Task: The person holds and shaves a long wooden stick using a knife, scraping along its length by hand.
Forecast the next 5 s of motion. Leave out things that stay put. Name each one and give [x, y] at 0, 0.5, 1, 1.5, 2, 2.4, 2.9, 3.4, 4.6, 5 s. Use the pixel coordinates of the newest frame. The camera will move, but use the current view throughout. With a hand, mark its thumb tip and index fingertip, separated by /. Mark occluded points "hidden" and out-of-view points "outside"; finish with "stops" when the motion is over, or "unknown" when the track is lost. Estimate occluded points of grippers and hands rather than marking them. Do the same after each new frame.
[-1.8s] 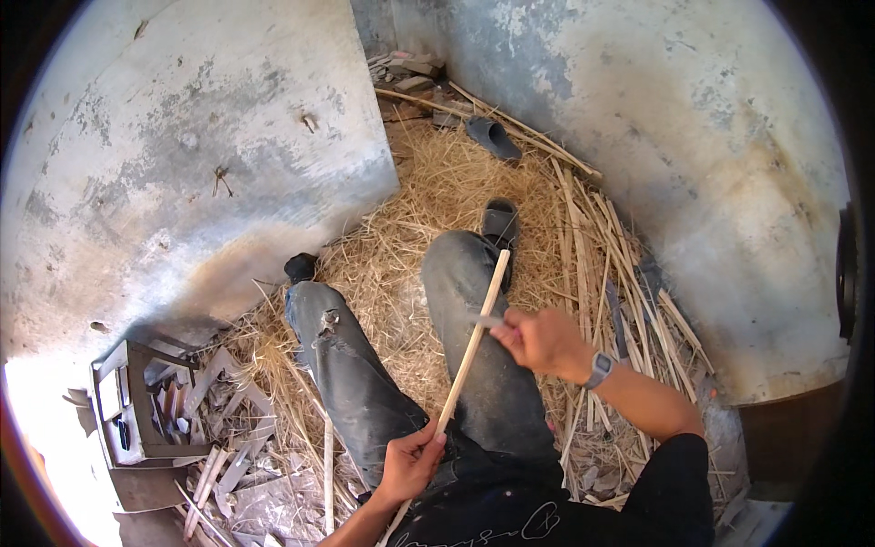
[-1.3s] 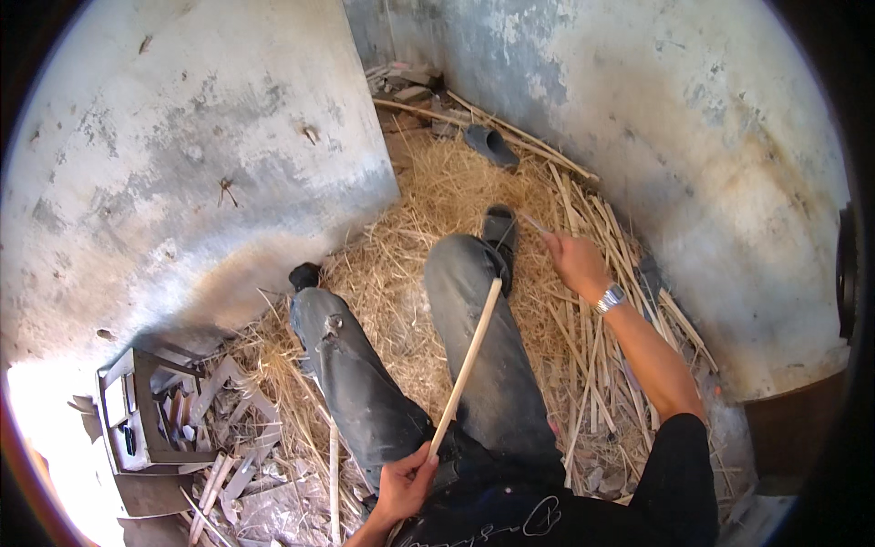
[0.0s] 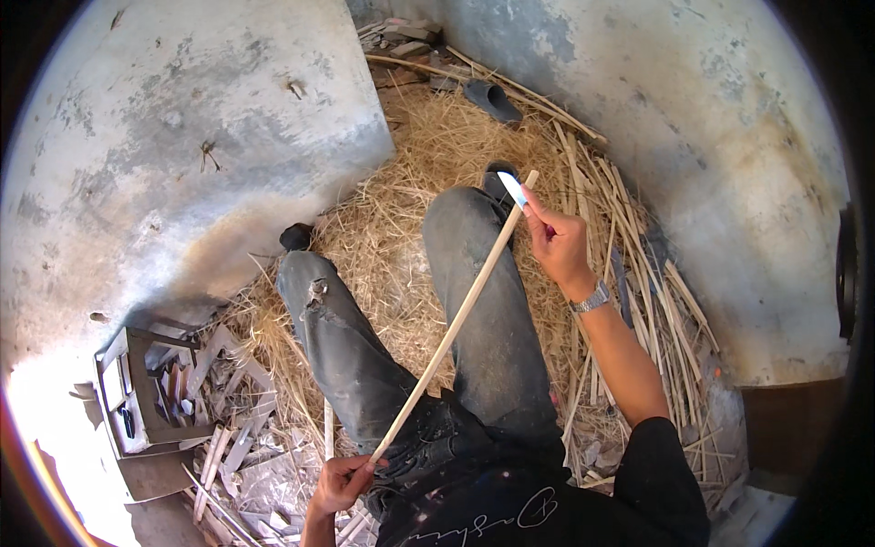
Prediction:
long wooden stick: [437, 358] [452, 346] [464, 324] [466, 310] [463, 304] [463, 298] [462, 287] [464, 284] [471, 289] [457, 280]
small knife with pink handle: [524, 204] [527, 205] [515, 200] [512, 209] [494, 243] [516, 194] [467, 278] [504, 209] [477, 303] [503, 313]
left hand: [372, 466]/[383, 465] [394, 450]/[408, 450] [405, 426]/[420, 426] [414, 404]/[430, 410] [419, 399]/[433, 400] [428, 382]/[443, 385] [436, 358]/[453, 364] [435, 352]/[458, 361] [440, 356]/[460, 364] [435, 339]/[458, 346]
right hand: [528, 212]/[525, 187] [532, 212]/[528, 189] [521, 214]/[508, 194] [525, 230]/[511, 205] [504, 259]/[483, 239] [521, 227]/[505, 210] [490, 286]/[463, 269] [515, 231]/[501, 217] [493, 312]/[474, 289] [502, 332]/[484, 317]

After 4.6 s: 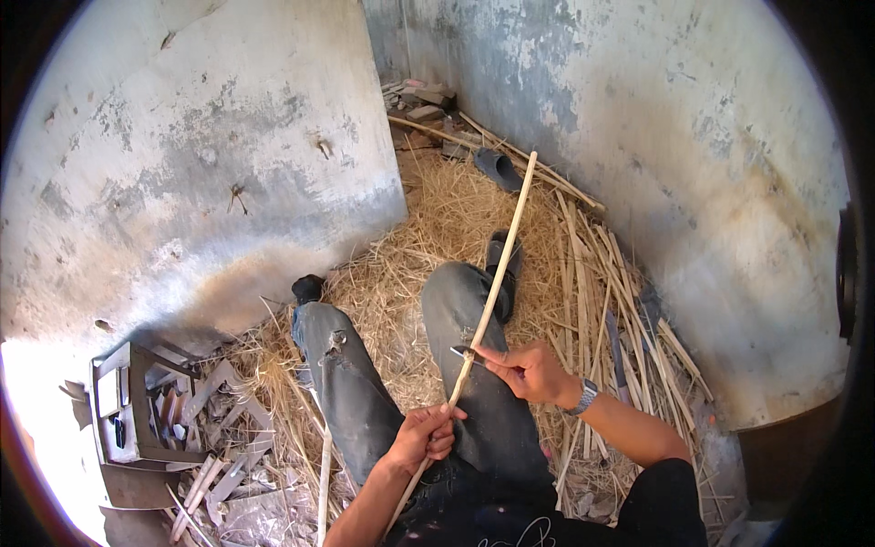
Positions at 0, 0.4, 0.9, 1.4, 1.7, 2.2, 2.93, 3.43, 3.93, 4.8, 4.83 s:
long wooden stick: [474, 346] [463, 338] [470, 335] [466, 334] [465, 346] [454, 371] [459, 379] [469, 374] [472, 353] [491, 330] [490, 331]
small knife with pink handle: [480, 358] [503, 367] [488, 354] [566, 313] [518, 323] [522, 227] [539, 224] [504, 277] [515, 275] [518, 373] [522, 370]
left hand: [444, 405]/[461, 413] [440, 389]/[461, 396] [452, 391]/[463, 395] [438, 384]/[458, 398] [435, 393]/[448, 410] [403, 448]/[414, 471] [396, 467]/[410, 486] [411, 464]/[427, 483] [421, 436]/[439, 455] [462, 380]/[474, 398] [463, 379]/[476, 398]
right hand: [494, 367]/[478, 346] [502, 384]/[486, 370] [473, 363]/[488, 362] [561, 320]/[559, 310] [524, 329]/[520, 333] [523, 228]/[530, 243] [539, 226]/[550, 251] [516, 266]/[529, 294] [518, 275]/[530, 299] [519, 360]/[531, 386] [522, 357]/[530, 382]

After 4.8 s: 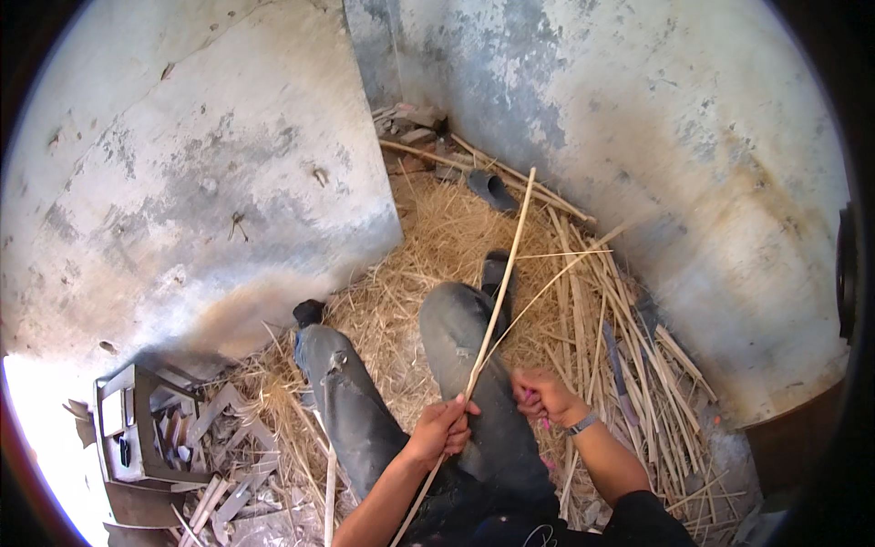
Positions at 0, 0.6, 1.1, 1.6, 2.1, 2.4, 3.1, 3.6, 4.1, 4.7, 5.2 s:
long wooden stick: [484, 349] [478, 354] [468, 369] [480, 386] [457, 382] [454, 391] [452, 390] [456, 384] [465, 363] [467, 358] [470, 355]
small knife with pink handle: [517, 384] [527, 370] [609, 343] [550, 303] [535, 332] [606, 307] [505, 283] [516, 275] [491, 320] [514, 303] [482, 369]
left hand: [460, 395]/[473, 413] [466, 391]/[477, 410] [436, 431]/[445, 451] [429, 460]/[438, 477] [422, 455]/[430, 474] [407, 468]/[416, 486] [403, 473]/[415, 490] [408, 470]/[413, 486] [430, 429]/[436, 450] [443, 418]/[450, 437] [448, 403]/[458, 424]
right hand: [516, 371]/[525, 396] [504, 372]/[511, 383] [586, 342]/[596, 333] [521, 304]/[523, 306] [512, 339]/[517, 345] [598, 299]/[611, 295] [502, 299]/[514, 311] [510, 287]/[517, 298] [501, 319]/[510, 331] [512, 315]/[521, 327] [489, 364]/[502, 374]

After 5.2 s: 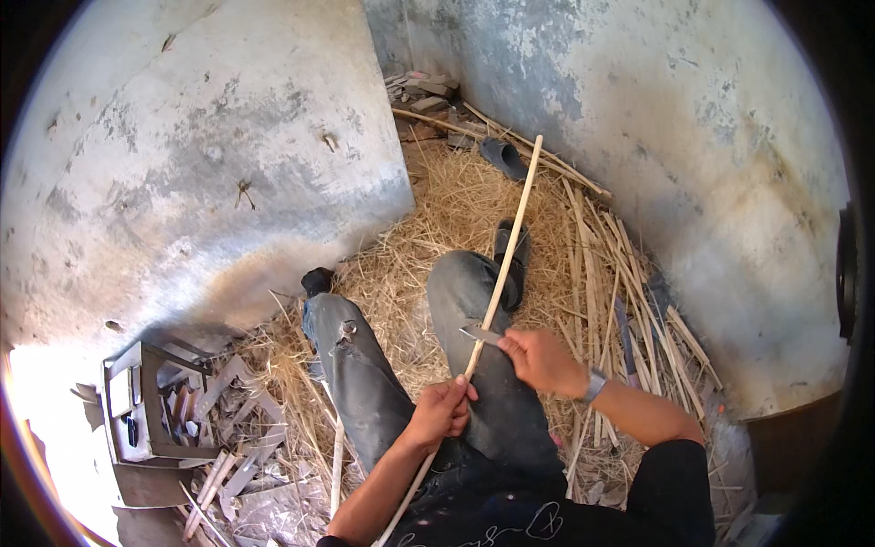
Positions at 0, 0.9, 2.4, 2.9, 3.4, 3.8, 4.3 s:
small knife with pink handle: [498, 341] [490, 337] [505, 339] [488, 282] [513, 317] [498, 277] [489, 363]
left hand: [461, 376]/[471, 398] [465, 382]/[471, 393] [472, 364]/[470, 363] [467, 382]/[458, 379] [470, 375]/[459, 375] [459, 397]/[449, 394] [465, 384]/[454, 383]
right hand: [505, 336]/[518, 346] [481, 351]/[491, 338] [509, 343]/[495, 327] [505, 290]/[489, 269] [515, 328]/[503, 306] [516, 284]/[507, 262] [508, 362]/[488, 349]

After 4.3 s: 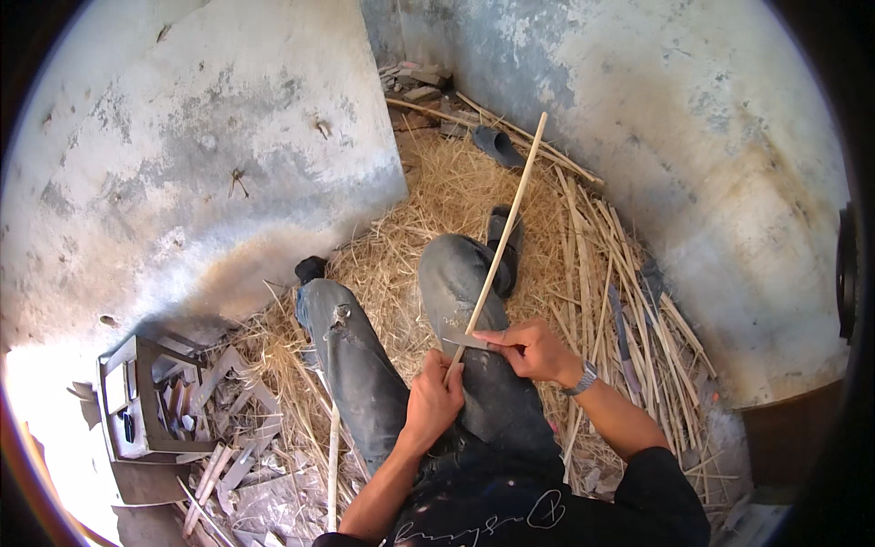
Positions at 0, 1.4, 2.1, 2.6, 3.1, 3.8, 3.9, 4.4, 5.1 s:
long wooden stick: [479, 309] [474, 319] [477, 313] [471, 294] [464, 312] [453, 326] [451, 328] [455, 340] [452, 335]
small knife with pink handle: [483, 346] [526, 274] [483, 338] [480, 298] [500, 248] [507, 244] [472, 305] [517, 240] [496, 272]
left hand: [458, 367]/[448, 366] [449, 394]/[455, 381] [460, 377]/[463, 368] [455, 351]/[455, 341] [438, 379]/[437, 369] [422, 400]/[419, 386] [417, 404]/[414, 390] [415, 414]/[416, 400] [416, 419]/[414, 404]
right hand: [501, 344]/[481, 331] [537, 291]/[533, 281] [497, 349]/[479, 343] [499, 295]/[481, 288] [504, 256]/[524, 257] [512, 261]/[523, 260] [493, 291]/[501, 291] [507, 263]/[517, 262] [500, 285]/[510, 280]

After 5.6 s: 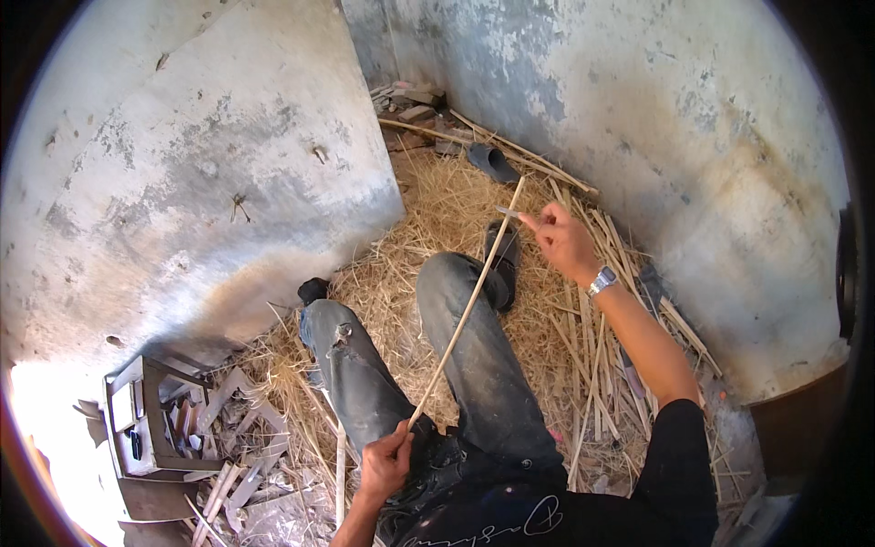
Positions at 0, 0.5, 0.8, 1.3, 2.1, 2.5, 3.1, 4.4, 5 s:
long wooden stick: [447, 354] [436, 363] [438, 361] [437, 361] [442, 364] [455, 345] [467, 327] [455, 341] [471, 317]
small knife with pink handle: [526, 217] [480, 291] [511, 218] [495, 240] [503, 230] [481, 289] [498, 302] [483, 280] [501, 294]
left hand: [409, 437]/[405, 423] [397, 450]/[391, 438] [398, 449]/[394, 439] [397, 451]/[392, 440] [400, 450]/[396, 439] [426, 421]/[422, 410] [435, 391]/[427, 378] [428, 396]/[424, 392] [444, 367]/[447, 370]
right hand: [516, 240]/[528, 240] [503, 264]/[508, 265] [524, 239]/[510, 234] [521, 237]/[532, 238] [513, 243]/[504, 222] [498, 298]/[487, 279] [506, 307]/[495, 290] [498, 286]/[487, 266] [512, 298]/[500, 277]

